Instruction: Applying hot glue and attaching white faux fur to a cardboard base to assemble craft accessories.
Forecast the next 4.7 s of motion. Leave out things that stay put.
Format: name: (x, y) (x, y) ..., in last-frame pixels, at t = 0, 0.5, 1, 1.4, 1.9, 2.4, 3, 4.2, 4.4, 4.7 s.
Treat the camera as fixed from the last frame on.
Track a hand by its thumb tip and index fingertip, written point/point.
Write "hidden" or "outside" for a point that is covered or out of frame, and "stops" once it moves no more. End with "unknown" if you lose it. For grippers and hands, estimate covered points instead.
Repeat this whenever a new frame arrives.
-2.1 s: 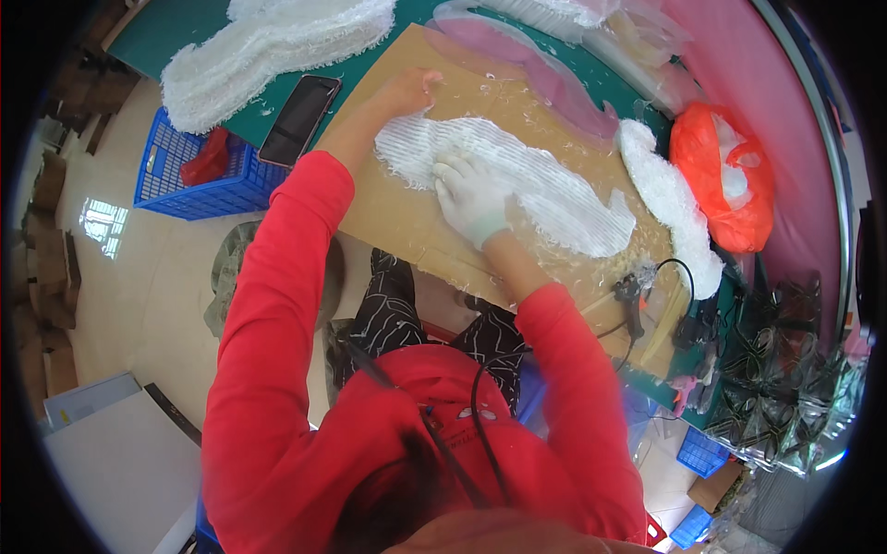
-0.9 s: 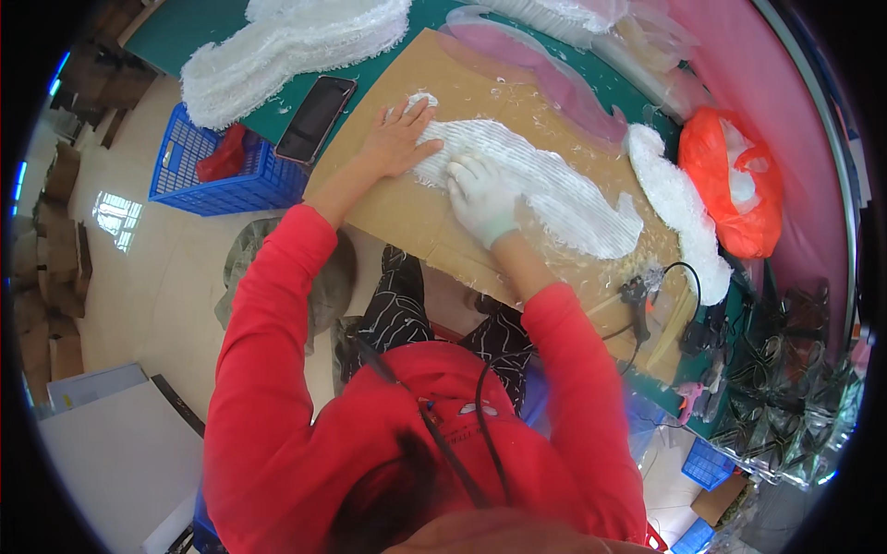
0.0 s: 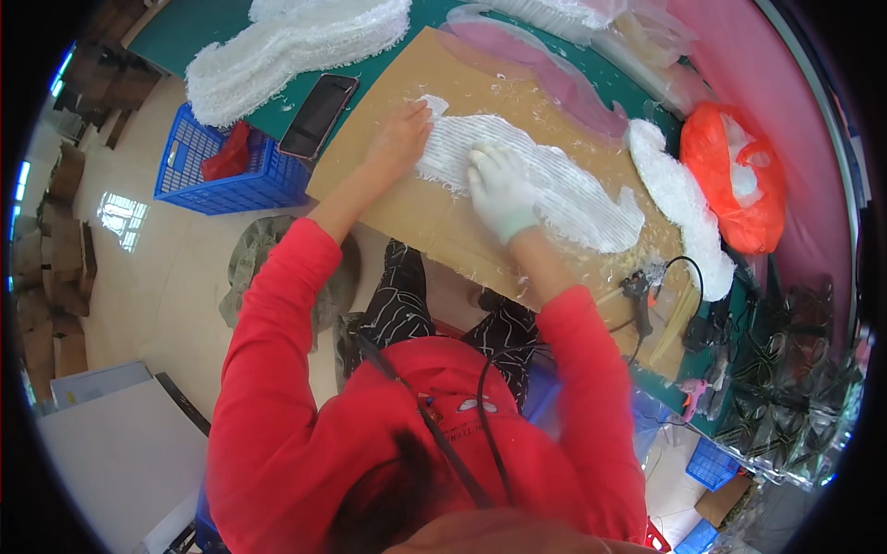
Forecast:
left hand: (428, 128)/(428, 109) (443, 137)/(433, 107) (441, 95)/(439, 84) (445, 100)/(445, 98) (446, 95)/(433, 86) (442, 85)/(427, 74) (444, 118)/(439, 97) (437, 118)/(431, 103) (438, 120)/(430, 104) (440, 111)/(431, 99)
right hand: (472, 172)/(474, 158) (457, 189)/(457, 176) (459, 190)/(458, 176) (459, 190)/(459, 175) (459, 189)/(459, 175) (459, 189)/(459, 176) (457, 190)/(459, 174) (472, 220)/(472, 205) stops

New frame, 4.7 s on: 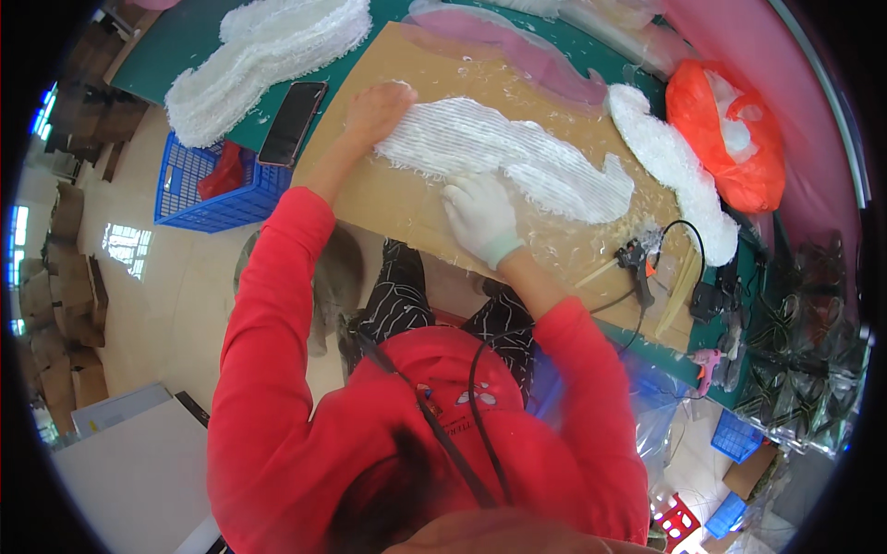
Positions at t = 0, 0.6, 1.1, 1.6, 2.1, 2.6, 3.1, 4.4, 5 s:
left hand: (411, 101)/(401, 91) (431, 150)/(410, 112) (471, 179)/(468, 134) (489, 202)/(487, 156) (537, 217)/(541, 177) (546, 247)/(556, 203) (546, 247)/(555, 203) (578, 223)/(582, 183) (608, 170)/(618, 141)
right hand: (450, 206)/(450, 194) (491, 200)/(494, 187) (510, 196)/(519, 176) (521, 213)/(527, 193) (564, 206)/(566, 194) (564, 165)/(563, 159) (579, 141)/(571, 135) (612, 173)/(622, 160) (613, 178)/(619, 171)

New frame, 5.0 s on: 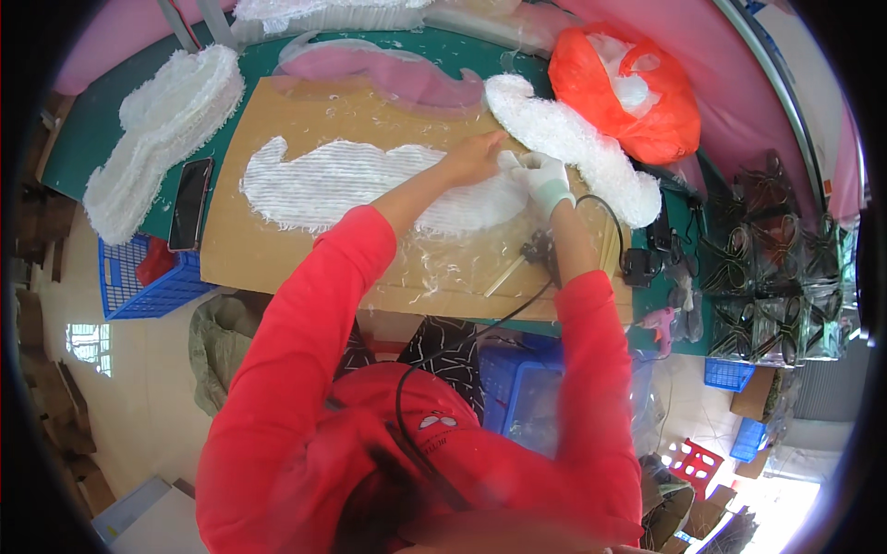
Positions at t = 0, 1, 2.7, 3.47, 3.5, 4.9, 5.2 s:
right hand: (510, 173)/(515, 164) (526, 177)/(539, 157) (545, 160)/(547, 155) (533, 141)/(535, 132) (540, 139)/(543, 132) (339, 191)/(338, 168) (338, 191)/(336, 167)

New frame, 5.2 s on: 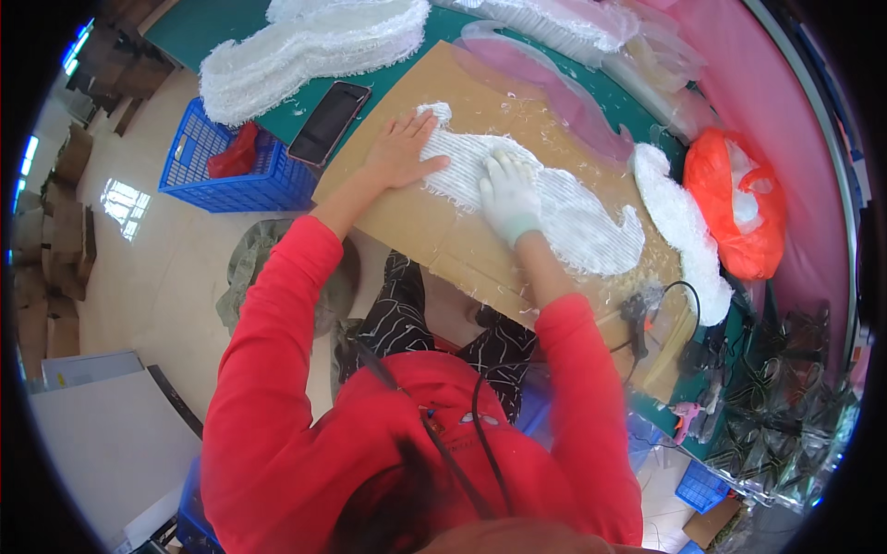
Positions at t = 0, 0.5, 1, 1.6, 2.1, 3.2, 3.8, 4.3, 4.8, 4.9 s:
left hand: (445, 157)/(431, 116) (450, 139)/(444, 106) (443, 123)/(424, 89) (459, 187)/(454, 138) (462, 205)/(460, 161) (444, 162)/(437, 144) (442, 160)/(436, 144) (435, 165)/(435, 148) stops
right hand: (483, 181)/(488, 158) (486, 180)/(490, 159) (483, 179)/(489, 157) (483, 179)/(488, 158) (495, 176)/(499, 157) (521, 260)/(516, 249) (522, 259)/(516, 248) (530, 259)/(523, 250) stops

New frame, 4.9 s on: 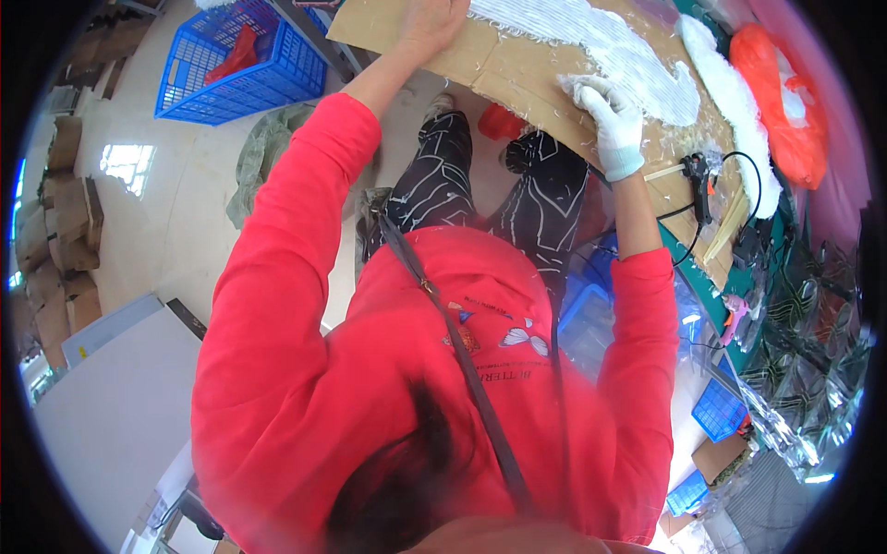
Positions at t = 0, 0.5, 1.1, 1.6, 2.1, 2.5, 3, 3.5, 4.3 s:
right hand: (586, 90)/(575, 82) (578, 90)/(569, 78) (577, 91)/(568, 78) (587, 94)/(576, 83) (643, 18)/(647, 15) outside outside outside outside

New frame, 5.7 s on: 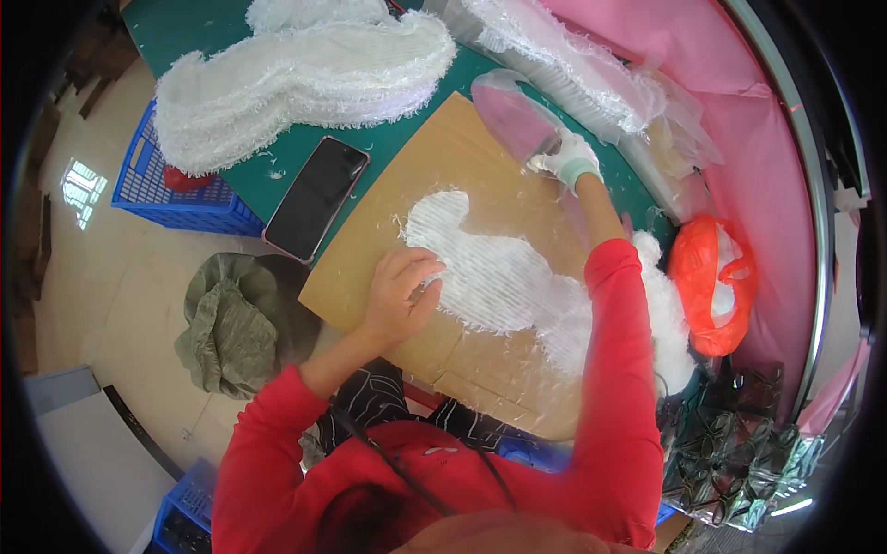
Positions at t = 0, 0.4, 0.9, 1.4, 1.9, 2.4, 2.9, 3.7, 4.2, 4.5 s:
clear plastic mustache-shaped sheet: (543, 150) (552, 165) (574, 207) (551, 298) (562, 317) (542, 359) (546, 333) (535, 313) (533, 299) (536, 297)
right hand: (535, 163)/(559, 132) (561, 152)/(565, 143) (599, 191)/(594, 182) (610, 285)/(603, 269) (611, 362)/(613, 316) (608, 411)/(603, 383) (635, 378)/(627, 343) (637, 352)/(633, 346) (631, 342)/(628, 339) (633, 335)/(629, 332)

